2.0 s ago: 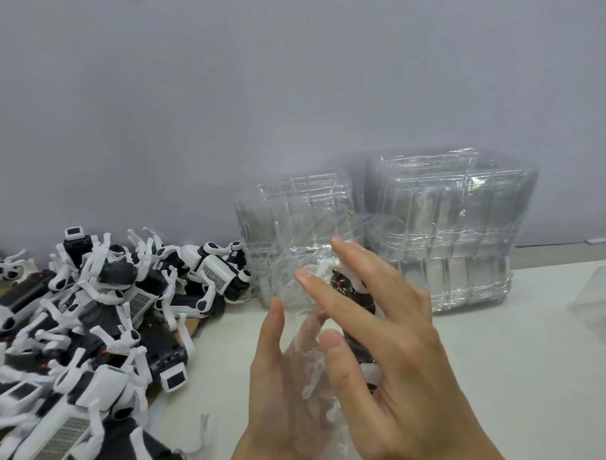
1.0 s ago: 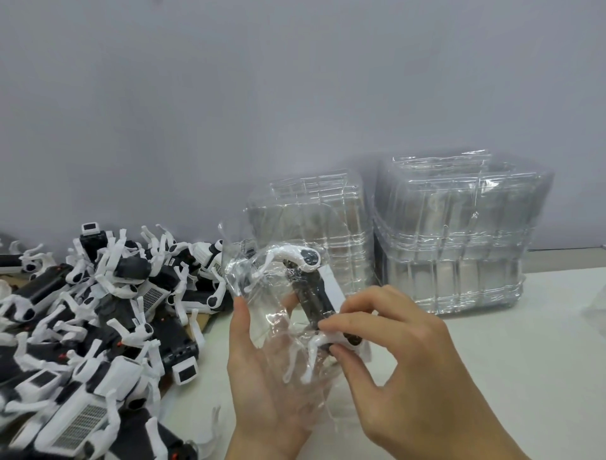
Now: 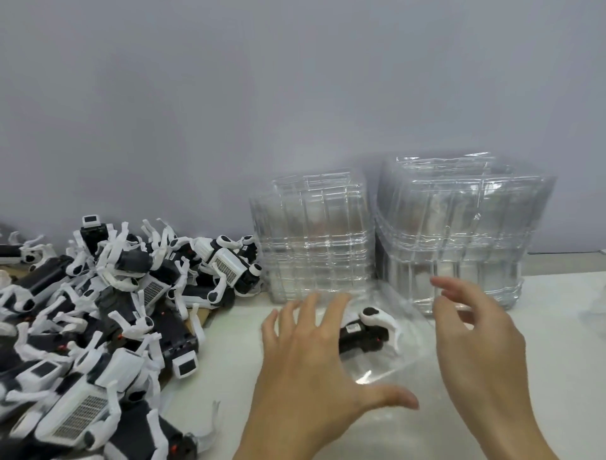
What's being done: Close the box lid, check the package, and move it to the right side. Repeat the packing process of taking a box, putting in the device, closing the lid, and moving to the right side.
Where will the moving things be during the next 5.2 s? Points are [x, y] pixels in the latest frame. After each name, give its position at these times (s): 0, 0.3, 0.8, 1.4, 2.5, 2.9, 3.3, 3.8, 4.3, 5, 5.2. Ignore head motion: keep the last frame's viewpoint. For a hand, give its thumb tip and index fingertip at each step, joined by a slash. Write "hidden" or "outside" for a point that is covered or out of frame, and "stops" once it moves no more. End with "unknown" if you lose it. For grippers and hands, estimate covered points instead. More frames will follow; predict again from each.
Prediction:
black and white robot dog toy: [355, 337] [353, 351] [375, 371] [390, 380] outside stops
clear plastic packaging tray: [360, 341] [349, 371] [419, 400] [403, 403] [525, 358] [597, 332] stops
clear plastic packaging tray: hidden hidden hidden hidden hidden hidden hidden [470, 197] [482, 91] [344, 262] [358, 367]
left hand: [428, 408]/[358, 285] [294, 299]/[291, 274] [342, 337]/[355, 321] [305, 307]/[315, 327] unknown
right hand: [437, 298]/[423, 275] [385, 319]/[368, 309] [353, 351]/[344, 353] [367, 326]/[351, 316] [436, 284]/[415, 278] [498, 262]/[473, 251] [505, 266]/[485, 257] [494, 294]/[476, 277] [472, 302]/[457, 288] [471, 301]/[451, 285] [460, 288]/[433, 277]

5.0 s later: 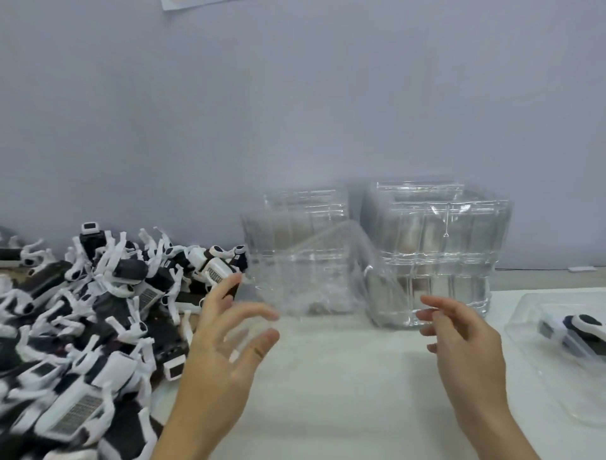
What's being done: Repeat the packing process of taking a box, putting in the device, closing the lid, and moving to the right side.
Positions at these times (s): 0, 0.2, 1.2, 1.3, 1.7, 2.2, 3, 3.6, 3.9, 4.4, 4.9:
clear plastic packaging tray: [317, 280] [330, 372] [355, 378] [355, 378] [355, 378] [355, 378] [355, 378] [355, 378] [355, 378] [373, 406] [374, 411]
black and white robot dog toy: [128, 432] [128, 432] [90, 433] [93, 425] [209, 369] [255, 314] [342, 291] [332, 300] [367, 300] [357, 314] [351, 359]
left hand: [283, 327]/[284, 322] [298, 365]/[301, 352] [186, 422]/[203, 399] [182, 412]/[204, 400] [225, 304]/[234, 295] [256, 265]/[263, 251] [287, 262]/[295, 257] [316, 291]/[304, 249] [314, 290]/[306, 264] [324, 341]/[334, 322] [314, 326]/[335, 321]
right hand: [439, 315]/[420, 300] [428, 302]/[405, 291] [404, 344]/[390, 300] [405, 344]/[390, 299] [402, 334]/[390, 296] [329, 312]/[319, 290] [374, 299]/[371, 270] [344, 320]/[356, 260] [380, 313]/[378, 283] [357, 328]/[363, 294] [360, 369]/[359, 346]

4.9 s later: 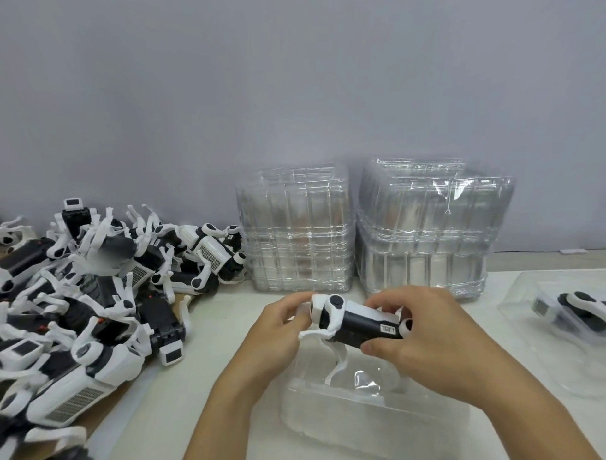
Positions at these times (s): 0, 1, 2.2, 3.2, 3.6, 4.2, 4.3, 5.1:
clear plastic packaging tray: [374, 384] [371, 381] [370, 370] stops
black and white robot dog toy: [360, 324] [361, 333] [365, 332] [361, 341] [362, 338] [364, 342] [364, 340] [368, 334]
left hand: [312, 304]/[333, 298] [333, 302]/[334, 301] [327, 300]/[330, 300] [317, 324]/[327, 303] [317, 316]/[337, 303] [355, 334]/[348, 323] [367, 336]/[354, 322] [364, 326]/[344, 317]
right hand: [359, 344]/[359, 321] [365, 353]/[356, 319] [375, 334]/[365, 318] [372, 336]/[354, 322] [367, 338]/[351, 302] [372, 339]/[354, 316] [373, 337]/[356, 316] [388, 332]/[386, 311]

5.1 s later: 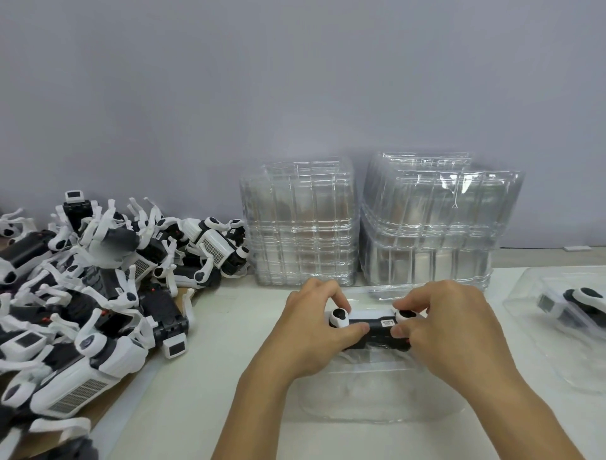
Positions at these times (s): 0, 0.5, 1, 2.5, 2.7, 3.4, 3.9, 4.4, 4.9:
clear plastic packaging tray: [379, 359] [377, 352] [380, 354] [375, 353] [374, 355] [381, 354] [382, 354] [382, 293] [387, 275]
black and white robot dog toy: [373, 328] [365, 330] [371, 332] [365, 332] [364, 334] [376, 329] [374, 336] [381, 290] [383, 264]
left hand: [369, 320]/[349, 311] [330, 270]/[338, 295] [331, 289]/[343, 291] [316, 290]/[326, 287] [320, 294]/[326, 288] [416, 352]/[394, 290] [393, 400]/[387, 312] [395, 355]/[393, 263] [395, 338]/[398, 245]
right hand: [392, 327]/[391, 306] [327, 315]/[324, 306] [352, 308]/[323, 301] [388, 324]/[372, 323] [390, 325]/[361, 319] [419, 298]/[385, 285] [405, 293]/[383, 284] [465, 262]/[446, 252] [474, 264]/[455, 248]

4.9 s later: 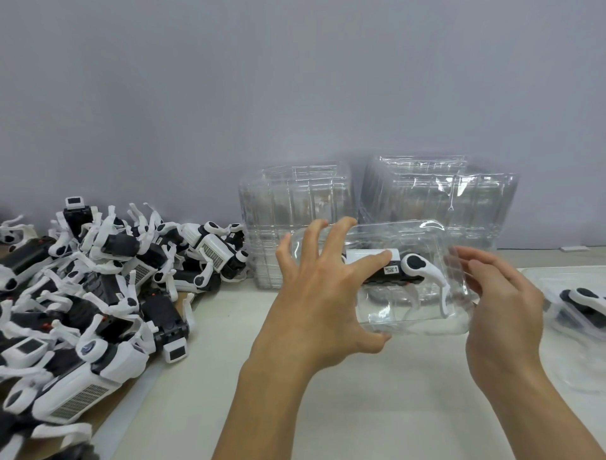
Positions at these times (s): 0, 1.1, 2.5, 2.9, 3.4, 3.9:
clear plastic packaging tray: [383, 278] [329, 254] [348, 281] [365, 290] [372, 290] [310, 257]
black and white robot dog toy: [381, 267] [341, 245] [367, 262] [384, 276] [382, 278] [325, 241]
left hand: [393, 340]/[395, 248] [293, 245]/[340, 244] [334, 262]/[365, 264] [347, 273]/[373, 275] [348, 274]/[368, 275] [287, 246]/[317, 241]
right hand: [470, 266]/[451, 250] [345, 283]/[365, 231] [380, 259]/[382, 208] [396, 247]/[398, 214] [397, 249]/[401, 215] [355, 283]/[350, 270]

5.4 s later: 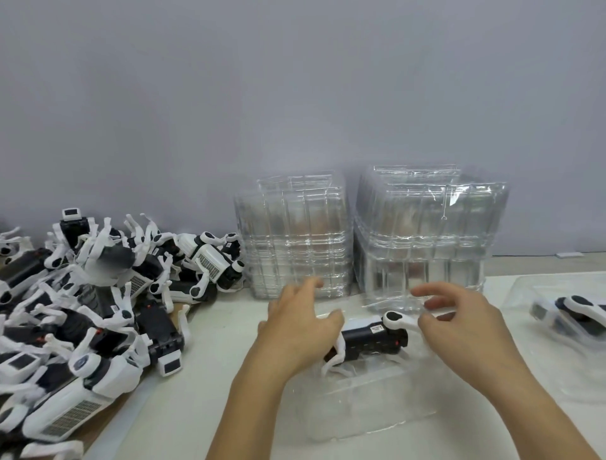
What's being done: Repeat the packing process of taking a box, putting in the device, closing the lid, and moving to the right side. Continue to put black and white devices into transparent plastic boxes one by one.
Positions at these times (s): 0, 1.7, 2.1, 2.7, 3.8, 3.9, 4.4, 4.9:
clear plastic packaging tray: [369, 370] hidden [577, 336] stops
black and white robot dog toy: [366, 341] hidden [581, 321] stops
clear plastic lid: hidden hidden hidden [301, 192] [307, 109] [306, 87] [340, 252] [359, 306]
right hand: [421, 317]/[404, 294] [480, 274]/[455, 267] [471, 274]/[447, 268] [447, 286]/[429, 280] [439, 289]/[420, 282] [437, 290]/[417, 282] [397, 281]/[361, 301] [383, 290]/[376, 300]

